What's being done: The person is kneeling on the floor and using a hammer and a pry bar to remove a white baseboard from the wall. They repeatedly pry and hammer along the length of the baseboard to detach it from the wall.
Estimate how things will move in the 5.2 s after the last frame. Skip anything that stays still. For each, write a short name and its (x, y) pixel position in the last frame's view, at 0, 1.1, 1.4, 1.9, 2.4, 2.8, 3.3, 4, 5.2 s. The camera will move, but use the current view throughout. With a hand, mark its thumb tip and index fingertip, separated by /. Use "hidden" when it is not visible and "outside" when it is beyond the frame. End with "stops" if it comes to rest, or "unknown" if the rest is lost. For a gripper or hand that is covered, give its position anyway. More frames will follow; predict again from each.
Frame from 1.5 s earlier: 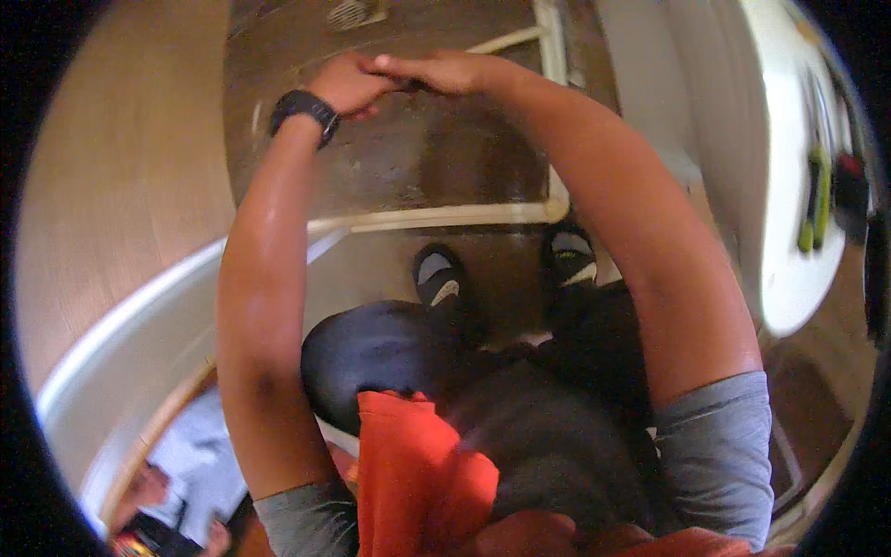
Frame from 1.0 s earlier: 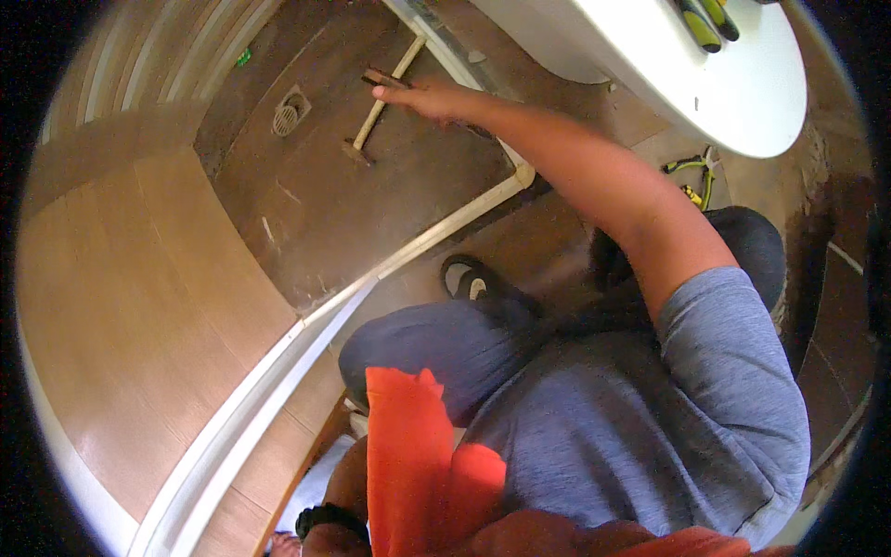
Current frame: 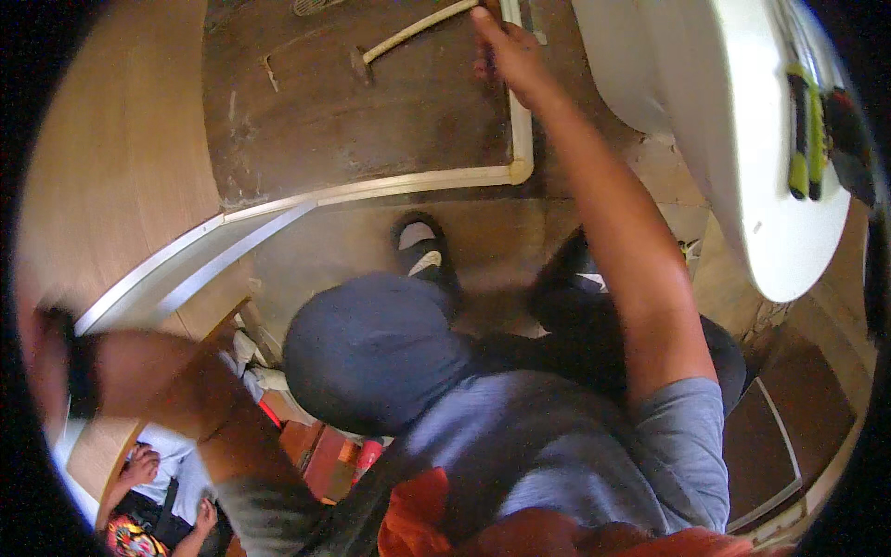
wooden-handled hammer: (411, 31) (411, 31) (411, 31) (411, 31) (411, 31) (411, 31) (380, 1) (426, 4) outside
brown-handled chisel (pry tool): (494, 56) (508, 87) (509, 96) (509, 98) (498, 99) (502, 103) (508, 107) (510, 92) (514, 99)
left hand: (83, 177)/(88, 158) (507, 207)/(511, 180) (506, 206)/(507, 181) (504, 206)/(505, 181) (503, 207)/(505, 183) (508, 138)/(510, 135) (514, 142)/(516, 147) (517, 135)/(516, 147) (518, 131)/(518, 148)
right hand: (473, 22)/(474, 43) (492, 62)/(503, 66) (494, 71)/(507, 76) (493, 69)/(504, 71) (477, 69)/(494, 71) (480, 69)/(498, 73) (444, 37)/(446, 12) (524, 19)/(535, 16) (512, 9)/(520, 9)

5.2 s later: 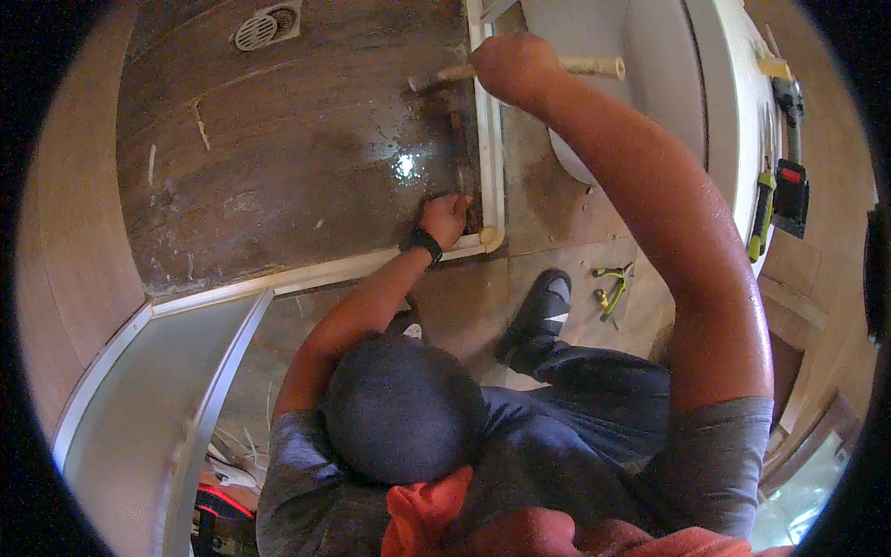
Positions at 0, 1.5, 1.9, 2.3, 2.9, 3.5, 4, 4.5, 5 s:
wooden-handled hammer: (487, 68) (532, 125) (486, 90) (463, 104) (439, 91) (436, 95) (449, 105) (470, 110) (438, 109)
brown-handled chisel (pry tool): (461, 160) (470, 161) (434, 172) (431, 174) (423, 178) (415, 181) stops
left hand: (469, 195)/(465, 210) (471, 204)/(469, 211) (454, 205)/(458, 215) (452, 206)/(454, 209) (453, 206)/(451, 210) (454, 211)/(453, 222) (456, 216)/(458, 220) (454, 221)/(460, 227) (452, 212)/(457, 211)
right hand: (492, 74)/(495, 72) (540, 130)/(554, 126) (490, 104)/(512, 102) (464, 112)/(478, 108) (437, 91)/(444, 90) (417, 115)/(422, 114) (434, 123)/(435, 121) (454, 124)/(457, 124) (456, 132)/(462, 106)

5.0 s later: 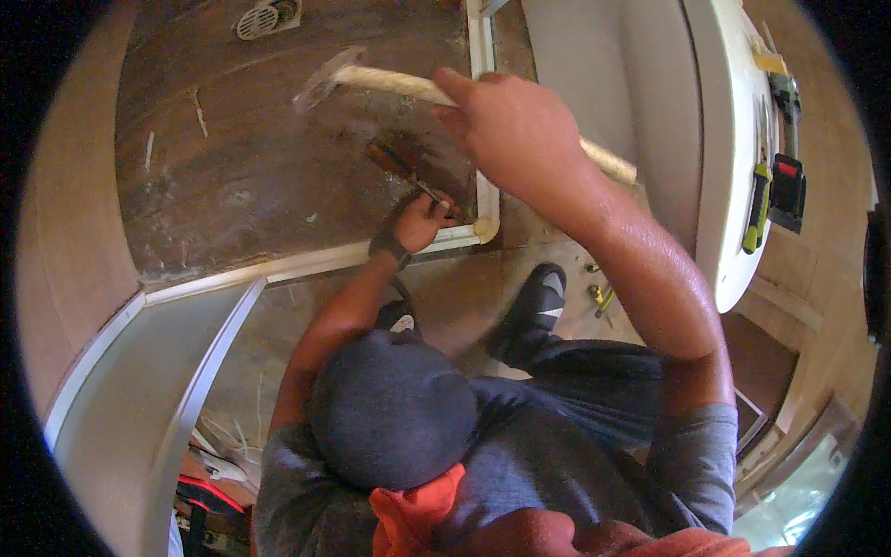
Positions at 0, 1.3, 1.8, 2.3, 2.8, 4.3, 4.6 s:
wooden-handled hammer: (434, 93) (536, 169) (536, 169) (536, 169) hidden hidden hidden
brown-handled chisel (pry tool): (406, 173) (420, 182) (473, 164) (478, 165) (499, 175) stops
left hand: (448, 202)/(452, 201) (454, 220)/(447, 216) (471, 255)/(460, 226) (471, 254)/(466, 228) (466, 254)/(463, 230) (454, 259)/(455, 238) (451, 256)/(456, 232)
right hand: (451, 116)/(458, 92) (380, 176)/(391, 170) (467, 112)/(466, 135) (474, 108)/(478, 127) (510, 118)/(508, 137) (527, 113)/(521, 134) (531, 111)/(525, 131)

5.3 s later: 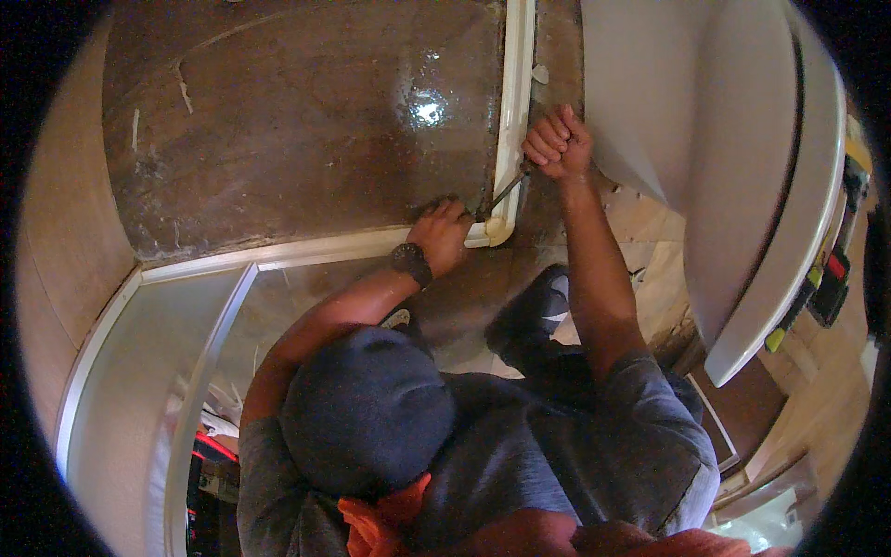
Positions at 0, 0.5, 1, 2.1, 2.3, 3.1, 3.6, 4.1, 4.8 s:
brown-handled chisel (pry tool): (523, 171) (522, 170) (531, 179) (532, 188) (533, 192) (521, 179) (535, 197) (518, 176) (525, 184)
right hand: (569, 103)/(567, 134) (567, 101)/(556, 127) (585, 113)/(565, 136) (583, 120)/(571, 150) (592, 132)/(579, 162) (551, 103)/(551, 139) (588, 133)/(581, 166) (556, 101)/(552, 134) (562, 105)/(559, 138)

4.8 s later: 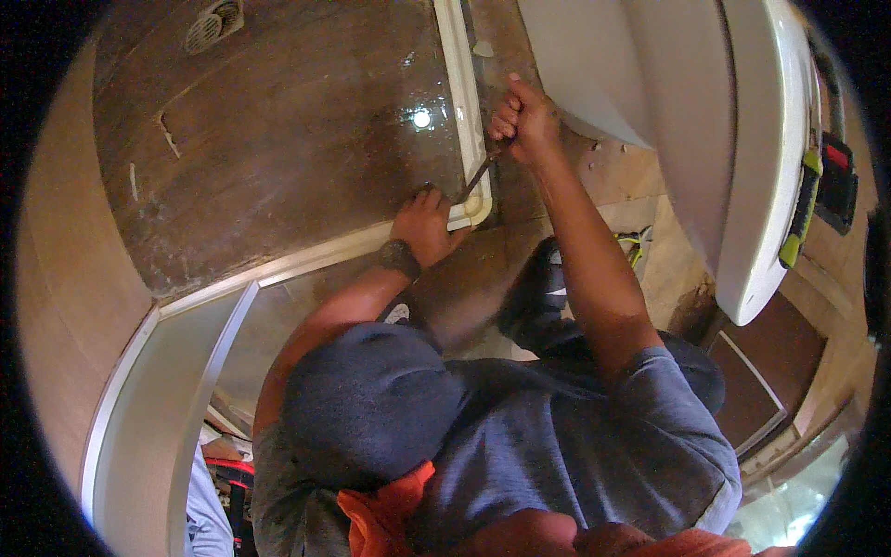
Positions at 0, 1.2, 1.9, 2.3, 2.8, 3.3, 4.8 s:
brown-handled chisel (pry tool): (490, 156) (504, 170) (474, 154) (494, 156) (494, 156) (470, 148) (503, 163)
right hand: (507, 70)/(513, 104) (557, 108)/(554, 142) (476, 74)/(494, 108) (519, 75)/(526, 111) (523, 75)/(525, 108) (465, 68)/(482, 96) (546, 92)/(548, 126)

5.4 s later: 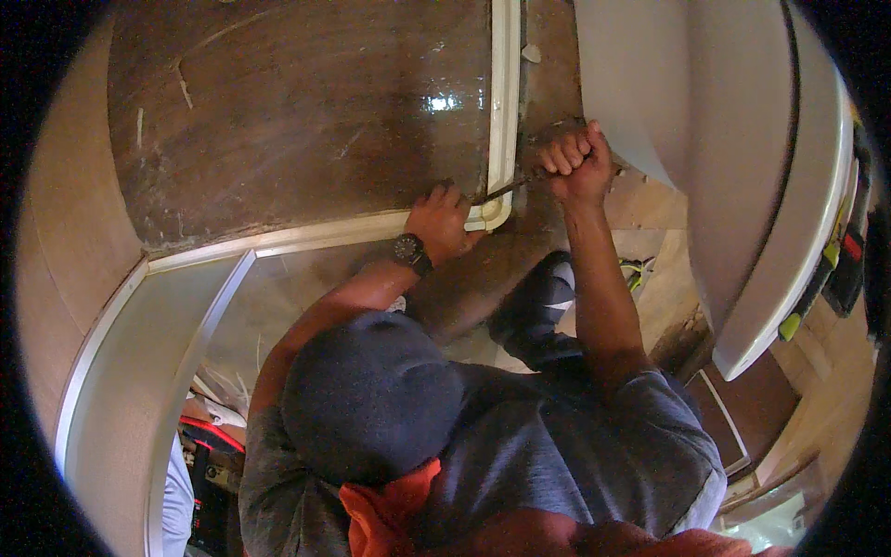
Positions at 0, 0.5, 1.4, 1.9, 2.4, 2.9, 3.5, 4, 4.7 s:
brown-handled chisel (pry tool): (529, 177) (536, 182) (521, 159) (531, 168) (528, 178) (454, 144) (423, 131) (425, 131) (430, 138)
left hand: (478, 234)/(465, 205) (478, 234)/(466, 203) (485, 231)/(468, 199) (482, 229)/(468, 198) (481, 230)/(462, 197) (494, 237)/(487, 199) (510, 222)/(500, 196) (509, 215)/(502, 198) (510, 207)/(502, 195)
right hand: (597, 122)/(587, 151) (607, 139)/(597, 168) (565, 81)/(567, 115) (585, 104)/(578, 135) (583, 114)/(573, 147) (403, 75)/(442, 100) (355, 108)/(386, 110) (359, 105)/(389, 110) (366, 111)/(394, 118)

